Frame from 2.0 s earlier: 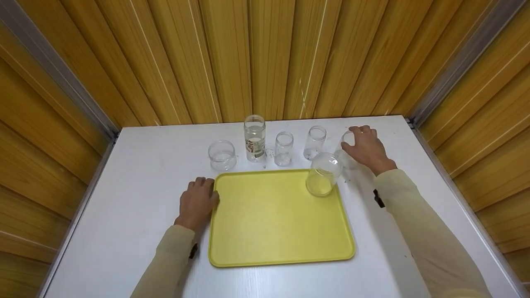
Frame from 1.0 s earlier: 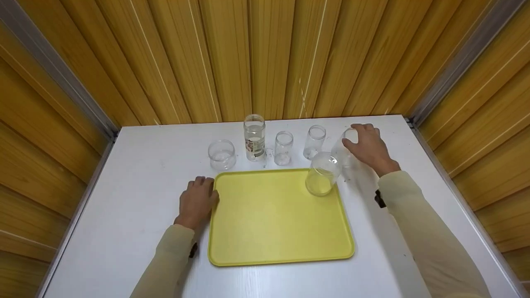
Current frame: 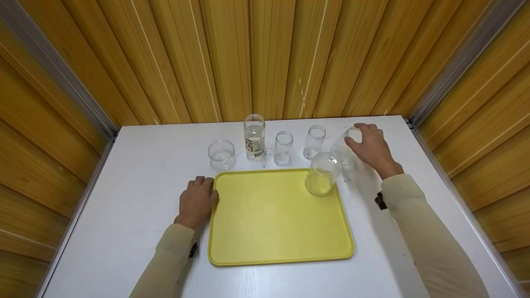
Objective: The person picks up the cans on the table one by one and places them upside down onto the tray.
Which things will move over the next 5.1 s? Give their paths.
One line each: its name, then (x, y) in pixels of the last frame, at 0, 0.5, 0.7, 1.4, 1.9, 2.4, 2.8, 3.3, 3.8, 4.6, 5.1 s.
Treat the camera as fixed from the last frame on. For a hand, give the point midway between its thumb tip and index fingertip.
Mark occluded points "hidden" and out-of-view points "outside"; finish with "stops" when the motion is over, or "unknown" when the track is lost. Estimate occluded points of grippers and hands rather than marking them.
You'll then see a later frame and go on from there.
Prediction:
large clear plastic jar: (347, 146) (348, 146) (349, 146) (351, 145) (353, 144) (355, 143) (356, 141) (358, 138) (360, 137) (356, 138) (352, 141)
right hand: (356, 134) (357, 134) (359, 133) (365, 132) (368, 131) (373, 130) (376, 128) (380, 125) (382, 125) (376, 128) (374, 131)

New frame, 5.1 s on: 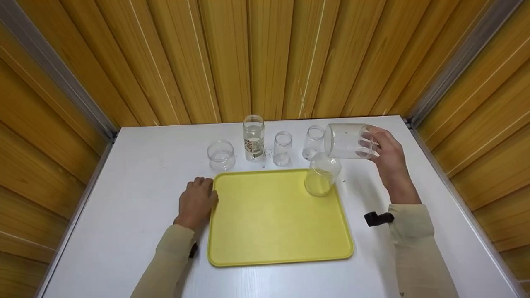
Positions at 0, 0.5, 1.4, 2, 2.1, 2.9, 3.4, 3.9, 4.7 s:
large clear plastic jar: (350, 141) (344, 147) (333, 156) (326, 159) (324, 159) (313, 163) (308, 165) stops
left hand: (218, 188) (218, 188) (218, 188) (218, 189) (218, 188) (218, 189) (218, 189) (218, 188) (217, 173)
right hand: (372, 131) (366, 137) (358, 146) (351, 150) (349, 150) (337, 152) (332, 154) stops

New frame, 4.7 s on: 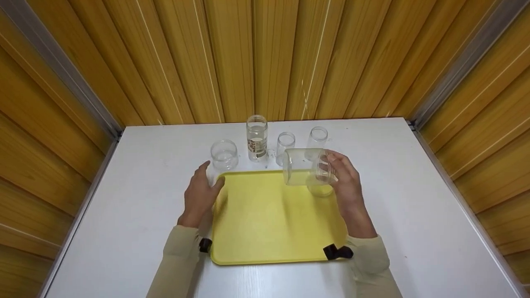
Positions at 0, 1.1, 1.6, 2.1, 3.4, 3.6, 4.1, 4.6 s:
left hand: (220, 172) (244, 156) (254, 155) (265, 156) (289, 158) (292, 160) stops

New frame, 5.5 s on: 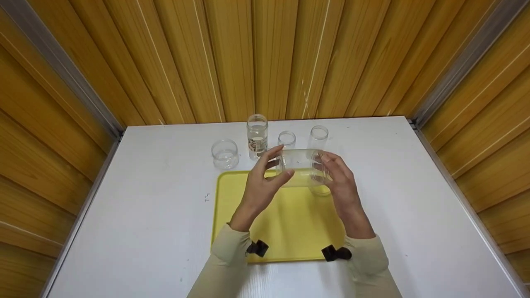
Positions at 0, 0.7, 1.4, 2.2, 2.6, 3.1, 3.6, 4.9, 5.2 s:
large clear plastic jar: (301, 168) (297, 168) (287, 168) (273, 169) (264, 170) (256, 170) (250, 169) (242, 170) (240, 171)
left hand: (292, 161) (288, 161) (278, 163) (266, 163) (260, 165) (253, 163) (249, 162) (244, 164) (244, 164)
right hand: (325, 157) (331, 157) (338, 160) (348, 165) (351, 169) (353, 175) (353, 184) (350, 199) (350, 201)

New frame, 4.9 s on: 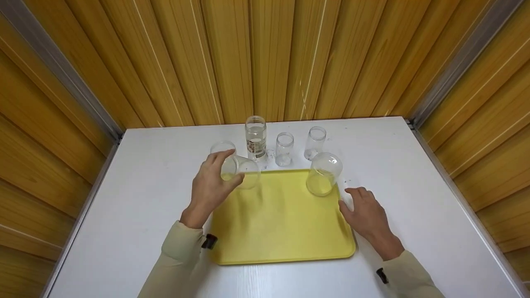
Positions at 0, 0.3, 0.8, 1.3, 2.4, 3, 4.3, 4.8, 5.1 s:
large clear plastic jar: (240, 171) (239, 172) (237, 174) (236, 175) (233, 178) stops
right hand: (348, 199) (349, 202) (350, 209) (350, 215) stops

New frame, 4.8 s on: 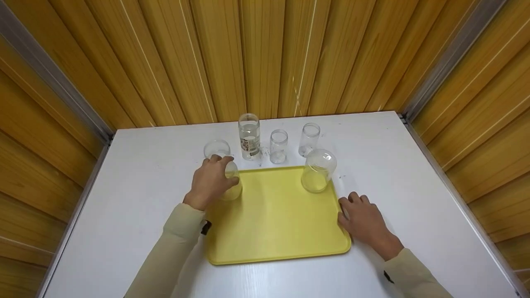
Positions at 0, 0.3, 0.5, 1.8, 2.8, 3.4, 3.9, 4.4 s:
left hand: (239, 171) (239, 171) (239, 171) (241, 169) (227, 152) (222, 148) stops

